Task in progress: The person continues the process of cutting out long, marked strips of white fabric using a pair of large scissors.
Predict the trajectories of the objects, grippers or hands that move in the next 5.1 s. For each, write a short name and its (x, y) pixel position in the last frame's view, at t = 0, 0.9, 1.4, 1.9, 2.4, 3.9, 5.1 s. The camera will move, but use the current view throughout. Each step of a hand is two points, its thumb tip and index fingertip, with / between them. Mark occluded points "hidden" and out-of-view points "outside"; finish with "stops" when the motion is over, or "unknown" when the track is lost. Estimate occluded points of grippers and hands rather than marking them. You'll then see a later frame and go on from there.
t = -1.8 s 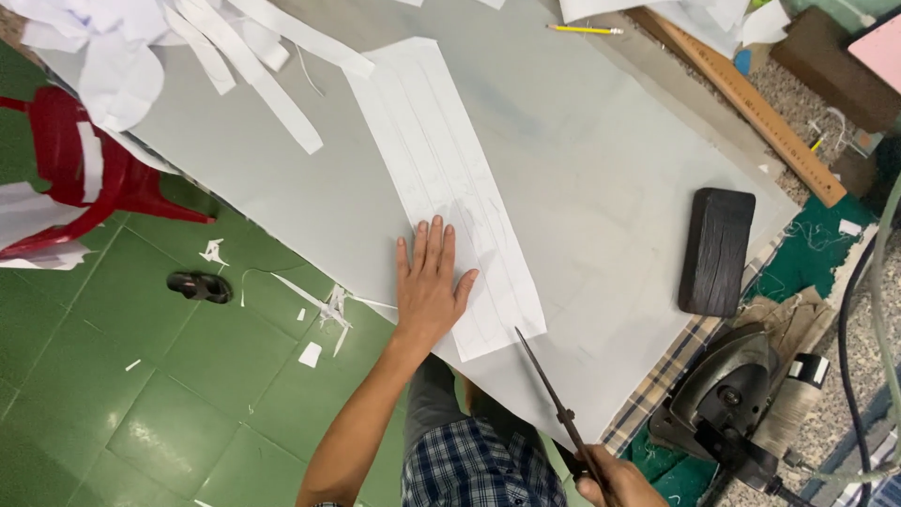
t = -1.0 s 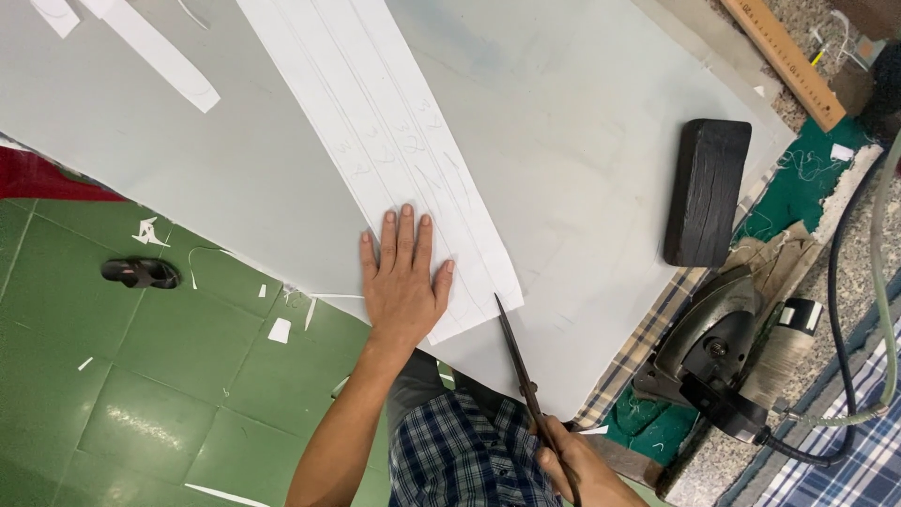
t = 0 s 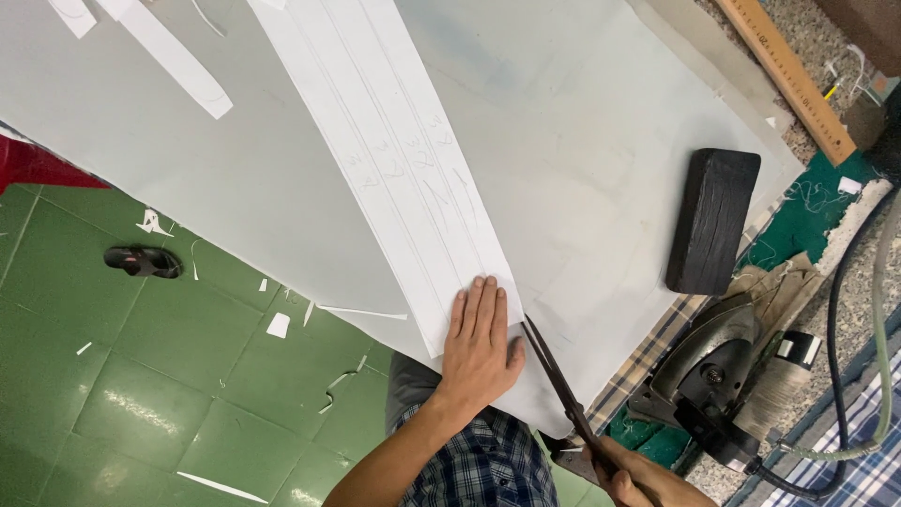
large dark scissors: (574, 410) (546, 354) (542, 351) (572, 400) (523, 380) (512, 363) (507, 328)
left hand: (521, 334)/(502, 289) (512, 317)/(511, 300) (512, 319)/(511, 300) (500, 336)/(479, 310) (480, 332)/(480, 316) (480, 334)/(480, 321) (455, 290)/(428, 252)
right hand: (615, 460)/(597, 437) (555, 413)/(545, 405) (545, 409)/(543, 403) (578, 454)/(563, 436) (538, 441)/(512, 429) (516, 420)/(509, 414) (514, 388)/(509, 383)

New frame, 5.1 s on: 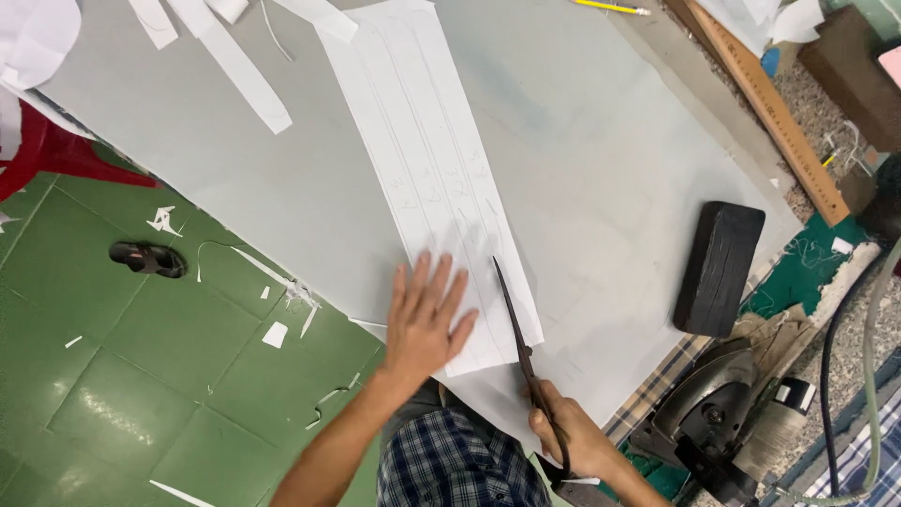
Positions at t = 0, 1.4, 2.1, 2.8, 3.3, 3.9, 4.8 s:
large dark scissors: (524, 352) (511, 306) (497, 266) (486, 227) (486, 224) (469, 181) (458, 148)
left hand: (480, 311)/(463, 272) (459, 247)/(455, 199) (458, 247)/(439, 194) (437, 186)/(419, 138) (420, 91)/(418, 42) (412, 84)/(412, 33) (410, 82)/(395, 23)
right hand: (529, 410)/(520, 405) (512, 358)/(510, 368) (497, 314)/(504, 333) (490, 274)/(492, 295) (487, 265)/(494, 291) (470, 219)/(480, 248) (456, 184)/(469, 217)

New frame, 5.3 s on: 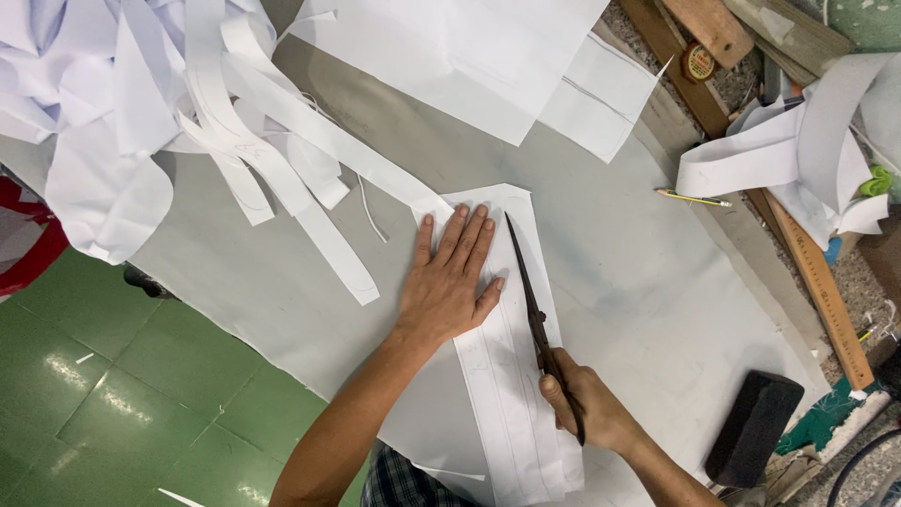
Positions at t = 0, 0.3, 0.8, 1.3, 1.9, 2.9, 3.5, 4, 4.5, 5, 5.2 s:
large dark scissors: (536, 318) (530, 285) (588, 374) outside outside outside outside outside outside (543, 489) (540, 485)
left hand: (502, 278)/(492, 219) (507, 283)/(491, 217) (507, 281)/(488, 217) (536, 428)/(515, 384) (523, 450)/(502, 408) (522, 459)/(505, 417) (524, 457)/(506, 416) (519, 455)/(505, 414) (520, 459)/(500, 411) (517, 464)/(498, 415) (506, 434)/(486, 388)
right hand: (541, 377)/(539, 382) (536, 333)/(531, 348) (581, 432)/(564, 425) outside outside outside outside outside outside outside outside

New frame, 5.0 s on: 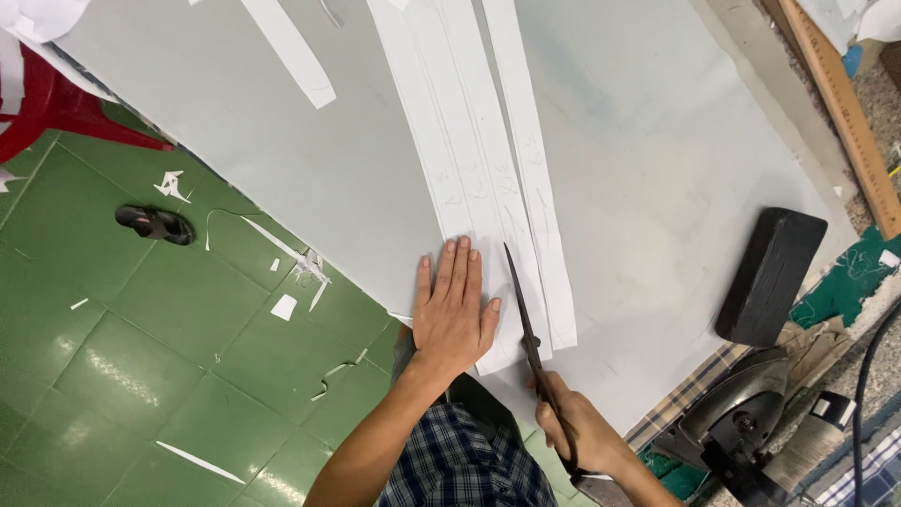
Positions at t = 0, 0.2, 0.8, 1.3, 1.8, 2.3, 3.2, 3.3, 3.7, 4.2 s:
large dark scissors: (531, 342) (526, 336) (526, 328) (514, 281) (510, 259) (503, 236) (490, 185) (490, 184) (489, 180) (472, 122)
left hand: (497, 298)/(475, 249) (483, 258)/(459, 206) (472, 218)/(458, 166) (471, 217)/(455, 166) (468, 219)/(451, 170) (440, 96)/(427, 38) (437, 91)/(425, 35) (438, 91)/(425, 35) stops
right hand: (535, 403)/(525, 392) (532, 395)/(519, 387) (525, 381)/(519, 387) (513, 336)/(508, 336) (514, 313)/(506, 311) (507, 289)/(497, 292) (490, 231)/(491, 245) (489, 231)/(491, 245) (487, 227)/(489, 247) (468, 167)/(473, 193)

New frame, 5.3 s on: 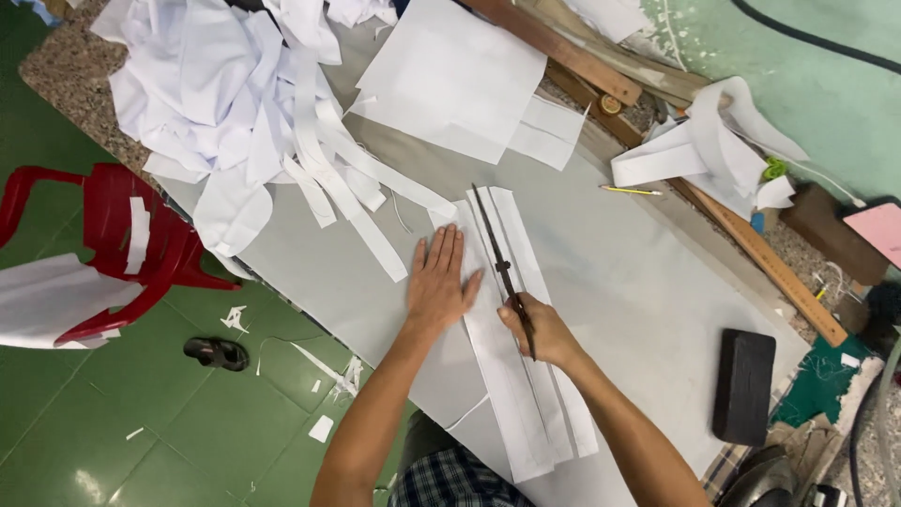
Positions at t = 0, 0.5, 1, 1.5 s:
large dark scissors: (503, 266) (637, 439) (648, 475) (631, 467)
marked white fabric panel: (493, 345) (454, 286) (471, 313) (473, 320)
left hand: (481, 270)/(460, 233) (527, 341)/(505, 296) (553, 407)/(537, 372) (549, 405)/(537, 377)
right hand: (500, 305)/(508, 317) (613, 488)/(605, 474) outside outside/(610, 498)

